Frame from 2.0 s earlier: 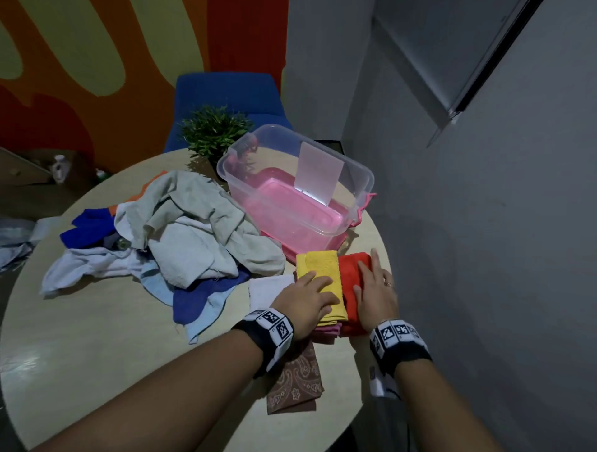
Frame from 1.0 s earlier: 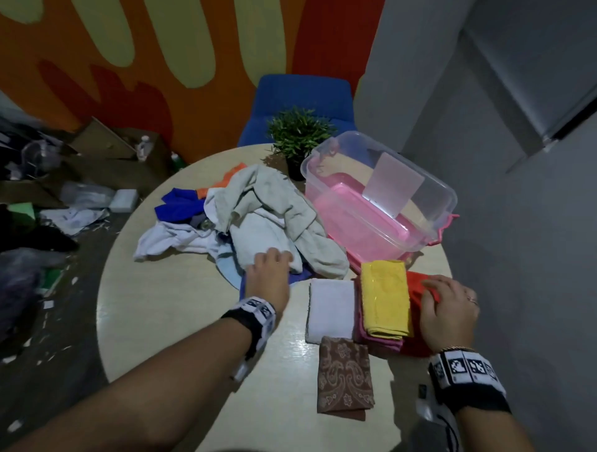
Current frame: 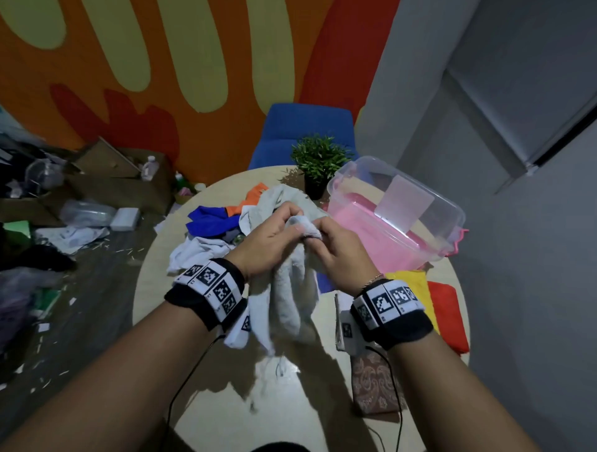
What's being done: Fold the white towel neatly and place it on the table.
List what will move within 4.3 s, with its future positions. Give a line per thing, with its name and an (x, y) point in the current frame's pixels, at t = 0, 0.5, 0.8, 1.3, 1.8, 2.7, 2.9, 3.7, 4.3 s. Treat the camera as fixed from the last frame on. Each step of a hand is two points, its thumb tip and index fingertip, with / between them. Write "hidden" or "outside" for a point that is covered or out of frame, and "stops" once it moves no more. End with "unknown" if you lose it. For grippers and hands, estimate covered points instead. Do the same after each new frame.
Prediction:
white terry towel: (287, 284) (299, 261) (303, 257) (287, 332) (288, 347) (282, 343) (300, 306) (293, 280) (312, 262)
left hand: (305, 226)/(305, 224) (247, 222)/(259, 218) (239, 218)/(241, 218) (248, 246)/(250, 251) (234, 362)/(233, 360) (317, 301)/(331, 270) (310, 265)/(319, 263) (286, 241)/(288, 237) (286, 205)/(293, 203)
right hand: (308, 239)/(304, 229) (350, 232)/(356, 215) (368, 244)/(366, 241) (362, 266)/(358, 265) (348, 369)/(345, 371) (311, 298)/(326, 292) (317, 298)/(332, 285) (340, 275)/(343, 271) (363, 223)/(361, 220)

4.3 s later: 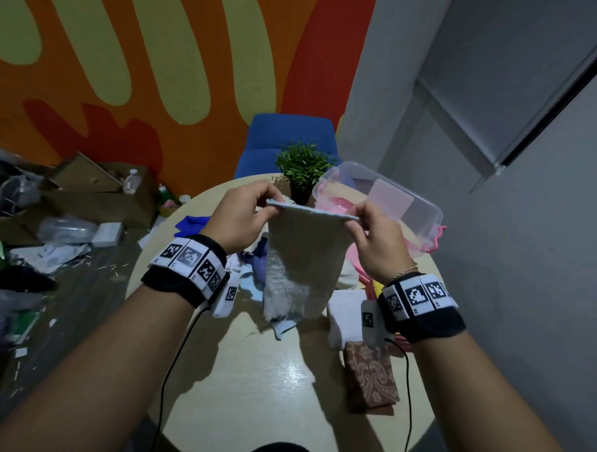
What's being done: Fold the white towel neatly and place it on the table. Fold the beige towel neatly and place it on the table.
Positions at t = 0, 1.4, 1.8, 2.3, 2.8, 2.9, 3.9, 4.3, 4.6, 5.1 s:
white terry towel: (303, 261) (290, 334) (290, 346) (297, 340) (302, 341) (305, 336) (315, 299) (341, 296) (349, 289) (358, 308)
left hand: (276, 208)/(282, 206) (268, 322)/(262, 311) (285, 342)/(279, 341) (285, 329)/(291, 328) (297, 333)/(308, 313) (295, 324)/(300, 300) (306, 291)/(309, 283) (329, 287)/(332, 281) (333, 286)/(336, 281) (342, 309)/(330, 307)
right hand: (348, 222)/(346, 219) (309, 339)/(307, 336) (298, 372)/(296, 359) (304, 310)/(313, 285) (305, 307)/(307, 290) (311, 302)/(315, 288) (332, 305)/(336, 288) (355, 295)/(352, 287) (363, 297)/(367, 283) (410, 304)/(425, 290)

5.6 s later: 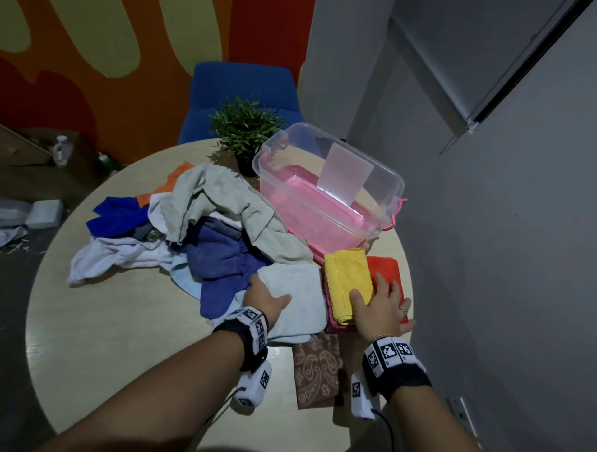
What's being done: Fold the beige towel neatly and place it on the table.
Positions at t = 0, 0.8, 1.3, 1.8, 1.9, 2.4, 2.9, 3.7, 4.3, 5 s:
white terry towel: (297, 300) (258, 354) stops
beige frayed towel: (238, 201) (241, 204) (209, 204) (235, 171) (250, 179) (230, 204) (262, 200) (217, 225) (211, 216) (204, 128)
left hand: (289, 294)/(261, 278) (162, 172)/(165, 168) (193, 133)/(191, 102) outside outside (213, 75)/(218, 36) (140, 54)/(132, 66) (189, 50)/(195, 22) (142, 35)/outside outside
right hand: (355, 291)/(376, 276) (260, 279)/(255, 279) (231, 164)/(205, 141) outside outside (304, 52)/(284, 33) (414, 48)/(393, 48) (203, 92)/(200, 92) (223, 120)/(220, 92) outside

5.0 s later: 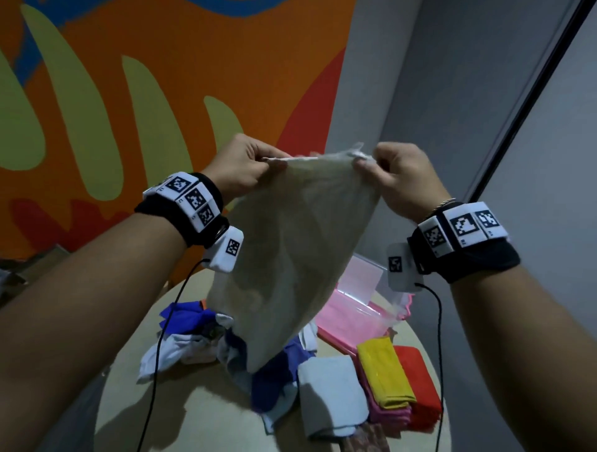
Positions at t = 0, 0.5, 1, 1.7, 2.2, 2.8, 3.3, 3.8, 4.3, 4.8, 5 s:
beige frayed towel: (289, 247) (301, 263) (298, 269) (299, 293) (282, 361) (279, 411) (280, 432) (282, 372) (285, 329) (267, 374) (252, 444)
left hand: (285, 162)/(294, 158) (262, 171)/(287, 161) (254, 177)/(291, 163) (266, 221)/(274, 234) (268, 246)/(279, 242) outside (264, 389)/(271, 392) (286, 335)/(288, 327) (237, 296)/(244, 285) (220, 382)/(221, 378) outside
right hand: (357, 161)/(378, 179) (366, 162)/(362, 161) (357, 165)/(375, 198) (355, 210)/(353, 232) (343, 243)/(336, 246) outside (317, 396)/(328, 394) (295, 360)/(298, 348) (337, 312)/(334, 304) (317, 390)/(312, 397) outside

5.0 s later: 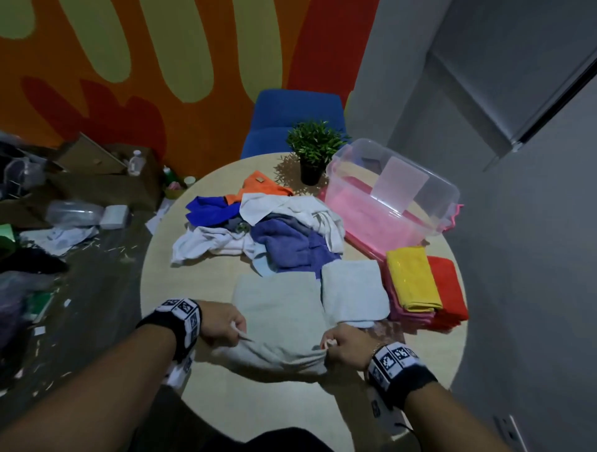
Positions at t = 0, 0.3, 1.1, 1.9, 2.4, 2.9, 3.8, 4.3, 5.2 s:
beige frayed towel: (278, 326) (280, 322) (285, 310) (298, 249) (288, 314) (288, 317) (284, 322) (287, 317) (285, 322)
left hand: (235, 342)/(240, 341) (241, 302)/(238, 298) (256, 312)/(235, 301) (264, 239)/(279, 236) (267, 341)/(259, 334) (276, 319)/(273, 316) (267, 324)/(278, 308) (269, 333)/(271, 323) (271, 322)/(268, 310)
right hand: (329, 352)/(322, 357) (331, 319)/(336, 319) (330, 324)/(326, 316) (311, 239)/(308, 224) (308, 344)/(307, 342) (314, 313)/(310, 310) (293, 364)/(291, 322) (301, 356)/(295, 331) (307, 326)/(305, 313)

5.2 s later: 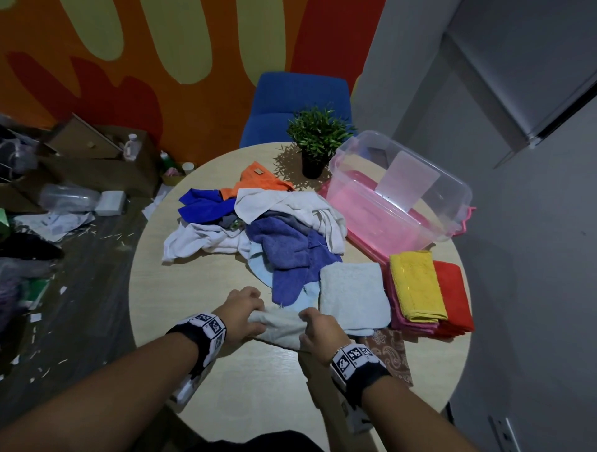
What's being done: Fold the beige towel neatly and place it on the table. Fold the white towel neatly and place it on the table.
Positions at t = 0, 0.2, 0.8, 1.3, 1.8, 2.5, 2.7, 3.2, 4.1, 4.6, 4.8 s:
beige frayed towel: (280, 327) (290, 305) (371, 294) (410, 275) (405, 280) (394, 275) (382, 276) (377, 348) stops
bright white towel: (295, 207) (295, 207) (295, 207) (295, 207) (295, 207) (295, 207) (295, 207) (300, 206) (322, 208) (298, 154) (303, 158)
left hand: (265, 327)/(263, 313) (273, 308)/(274, 297) (319, 283)/(323, 269) (335, 248)/(350, 261) (333, 264)/(345, 260) (333, 283)/(336, 272) (281, 244)/(276, 223) (248, 183)/(251, 185) (305, 215)/(308, 218) (217, 47)/(237, 35) (245, 78)/(232, 40)
right hand: (303, 332)/(301, 318) (313, 302)/(311, 303) (372, 286)/(374, 269) (358, 310)/(347, 303) (371, 262)/(376, 251) (347, 296)/(348, 282) (348, 311)/(346, 288) (336, 280)/(332, 271) (368, 156)/(352, 150) (376, 148)/(378, 139) (384, 154)/(367, 154)

